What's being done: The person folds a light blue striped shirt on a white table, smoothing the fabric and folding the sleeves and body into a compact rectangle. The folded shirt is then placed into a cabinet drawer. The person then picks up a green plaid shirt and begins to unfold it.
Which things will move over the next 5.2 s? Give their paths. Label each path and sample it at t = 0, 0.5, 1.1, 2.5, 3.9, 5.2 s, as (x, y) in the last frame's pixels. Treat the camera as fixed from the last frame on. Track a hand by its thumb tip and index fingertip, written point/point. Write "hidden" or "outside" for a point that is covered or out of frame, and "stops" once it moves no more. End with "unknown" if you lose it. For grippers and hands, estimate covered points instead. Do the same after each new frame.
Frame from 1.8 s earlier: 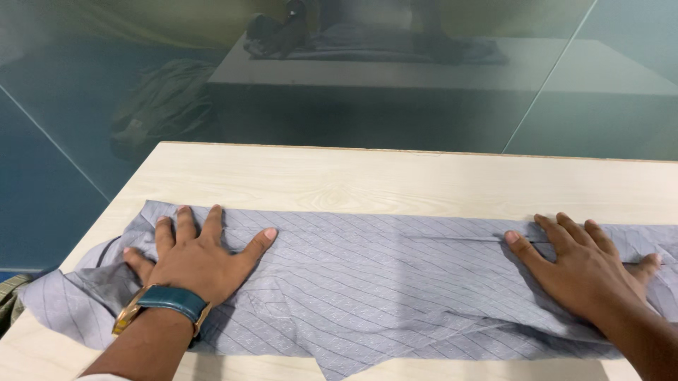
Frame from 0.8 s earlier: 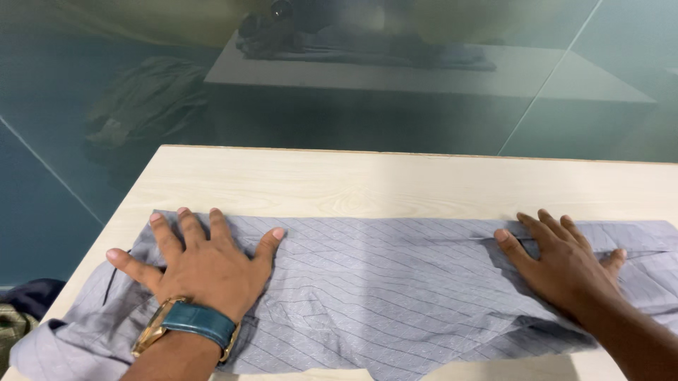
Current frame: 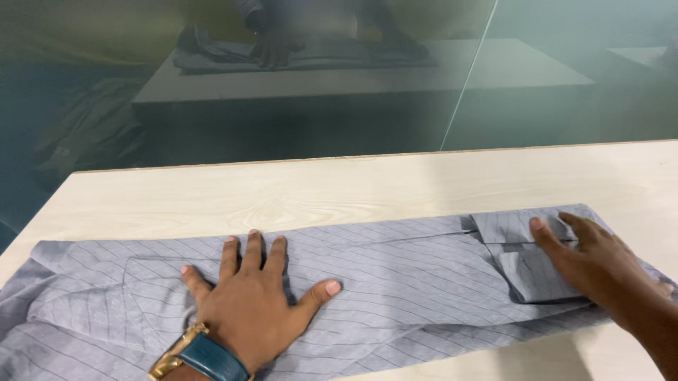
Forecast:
light blue striped shirt: (339, 302) (315, 289) (346, 283) (324, 299) (334, 292) (326, 305)
left hand: (337, 282)/(277, 247) (549, 309)/(467, 215) (576, 338)/(508, 249) (299, 345)/(289, 311) (208, 280)/(173, 259) (208, 348)/(153, 297)
right hand: (535, 226)/(572, 221) (595, 215)/(616, 227) (635, 221)/(620, 246) (514, 263)/(512, 248) (631, 215)/(625, 229) (541, 254)/(588, 241)

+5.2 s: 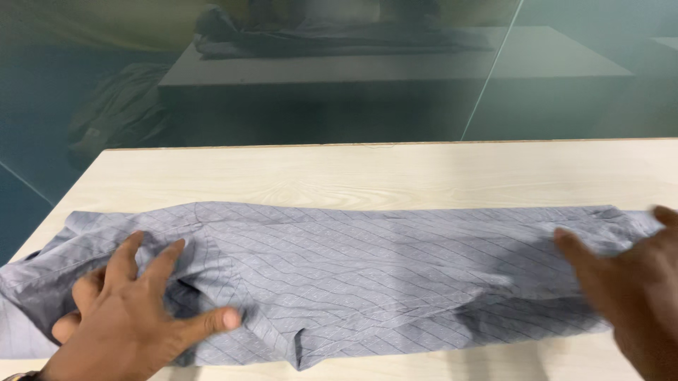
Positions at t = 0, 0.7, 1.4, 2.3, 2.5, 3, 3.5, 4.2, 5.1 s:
light blue striped shirt: (339, 280) (298, 281) (268, 284) (252, 279) (255, 282) (241, 275) (209, 287) (258, 287) (283, 277)
left hand: (225, 315)/(175, 265) (186, 290)/(132, 260) (146, 271)/(137, 260) (170, 285)/(205, 233) (180, 297)/(229, 243) (161, 242)/(185, 220) (142, 259)/(152, 233) (138, 261)/(146, 233) (148, 222)/(144, 225)
right hand: (562, 240)/(615, 229) (335, 309)/(325, 285) (331, 312)/(296, 277) (253, 319)/(278, 293) (258, 301)/(268, 293) (243, 289)/(269, 277) (214, 272)/(220, 259) (297, 244)/(312, 231) (332, 203)/(346, 207)

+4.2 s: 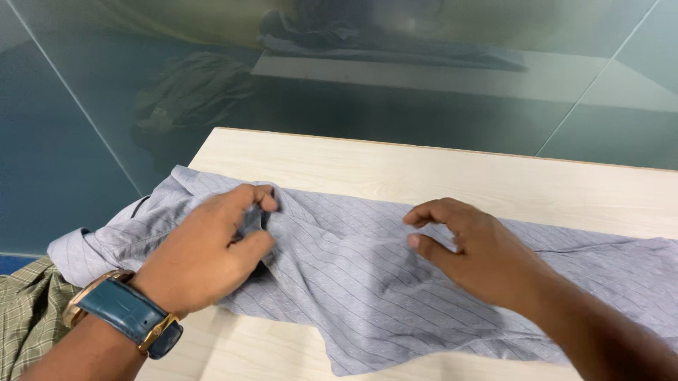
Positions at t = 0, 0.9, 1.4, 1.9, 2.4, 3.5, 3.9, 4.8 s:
light blue striped shirt: (366, 277) (378, 272) (385, 285) (400, 290) (417, 290) (410, 286) (449, 293) (455, 270)
left hand: (265, 237)/(265, 213) (263, 202)/(254, 206) (396, 246)/(330, 186) (390, 303)/(317, 232) (419, 260)/(350, 221) (342, 266)/(293, 232) (467, 249)/(413, 216) outside
right hand: (406, 241)/(411, 231) (432, 207)/(439, 212) (502, 221)/(514, 199) (576, 265)/(604, 242) (643, 278)/(665, 257) outside outside outside

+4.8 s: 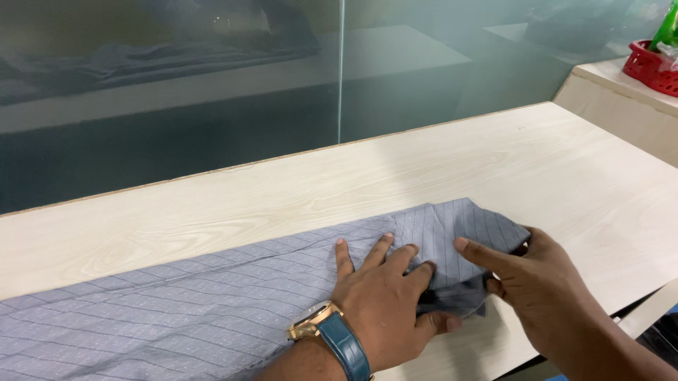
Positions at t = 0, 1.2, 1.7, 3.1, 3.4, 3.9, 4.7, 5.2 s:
light blue striped shirt: (212, 317) (192, 327) (189, 330) (186, 349) (172, 348) (173, 348) (199, 352) (213, 340)
left hand: (457, 325)/(428, 271) (432, 312)/(399, 279) (431, 314)/(397, 280) (347, 308)/(313, 258) (354, 277)/(315, 247) (422, 374)/(370, 257) (389, 296)/(376, 266) (392, 279)/(365, 259)
right hand: (474, 272)/(468, 237) (556, 178)/(491, 212) (549, 143)/(437, 165) (344, 295)/(335, 251) (399, 224)/(401, 223) (427, 222)/(452, 222) (425, 219)/(423, 233) (462, 192)/(430, 205)

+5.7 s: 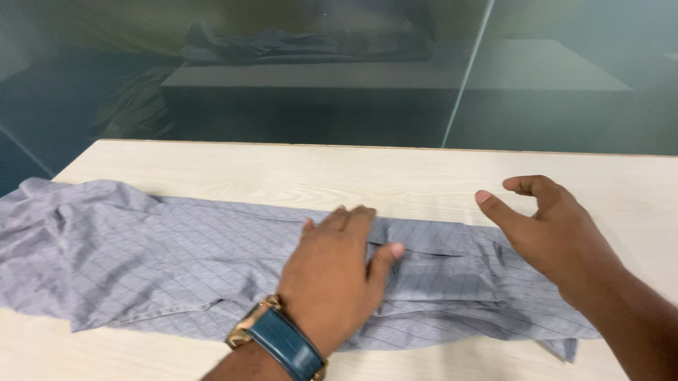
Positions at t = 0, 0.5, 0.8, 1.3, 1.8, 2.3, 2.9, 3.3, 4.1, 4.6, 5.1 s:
light blue striped shirt: (270, 270) (257, 277) (249, 275) (254, 268) (267, 271) (242, 267) (262, 263) (273, 261) (266, 260) (265, 263) (287, 248)
left hand: (399, 249)/(368, 214) (197, 238)/(151, 214) (196, 229)/(142, 213) (197, 226)/(146, 207) (229, 236)/(186, 205) (367, 270)/(325, 202) outside/(451, 247) (452, 306)/(456, 249) (459, 310)/(451, 256) (442, 295)/(429, 231) (217, 98)/(308, 145)
right hand: (480, 199)/(515, 195) (312, 261)/(329, 226) (341, 256)/(362, 222) (378, 246)/(405, 207) (405, 252)/(443, 224) (517, 257)/(579, 251) (542, 254)/(563, 284) (552, 248)/(575, 264) (501, 231)/(486, 254) (481, 255)/(476, 260) (325, 186)/(336, 156)

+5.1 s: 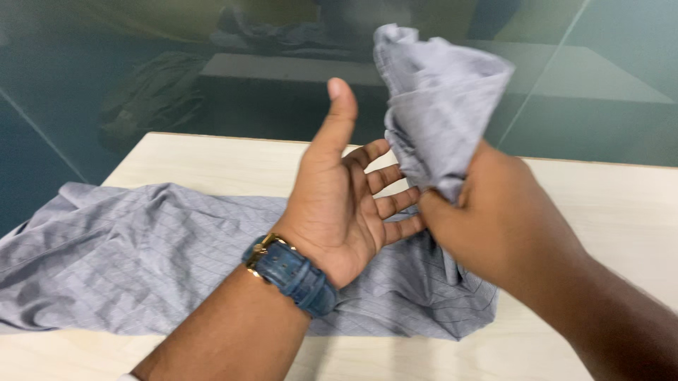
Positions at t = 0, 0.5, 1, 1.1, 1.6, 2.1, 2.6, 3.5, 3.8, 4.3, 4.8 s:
light blue striped shirt: (381, 265) (245, 239) (202, 260) (205, 260) (233, 258) (227, 254) (223, 156) (160, 245) (205, 171) (364, 272) (386, 283)
left hand: (332, 100)/(393, 152) (276, 245)/(285, 244) (269, 270)/(247, 214) (303, 267)/(291, 219) (376, 338)/(363, 234) (378, 264)/(365, 205) (239, 152)/(265, 141) (119, 269)/(121, 271) (199, 170)/(202, 162) (291, 215)/(262, 218) (316, 272)/(307, 267)
right hand: (430, 199)/(434, 167) (322, 307)/(319, 242) (345, 265)/(348, 227) (372, 241)/(382, 212) (405, 228)/(403, 247) (460, 147)/(410, 183) (321, 142)/(328, 99) (210, 336)/(216, 227) (263, 243)/(264, 167) (394, 235)/(384, 253) (420, 243)/(452, 229)

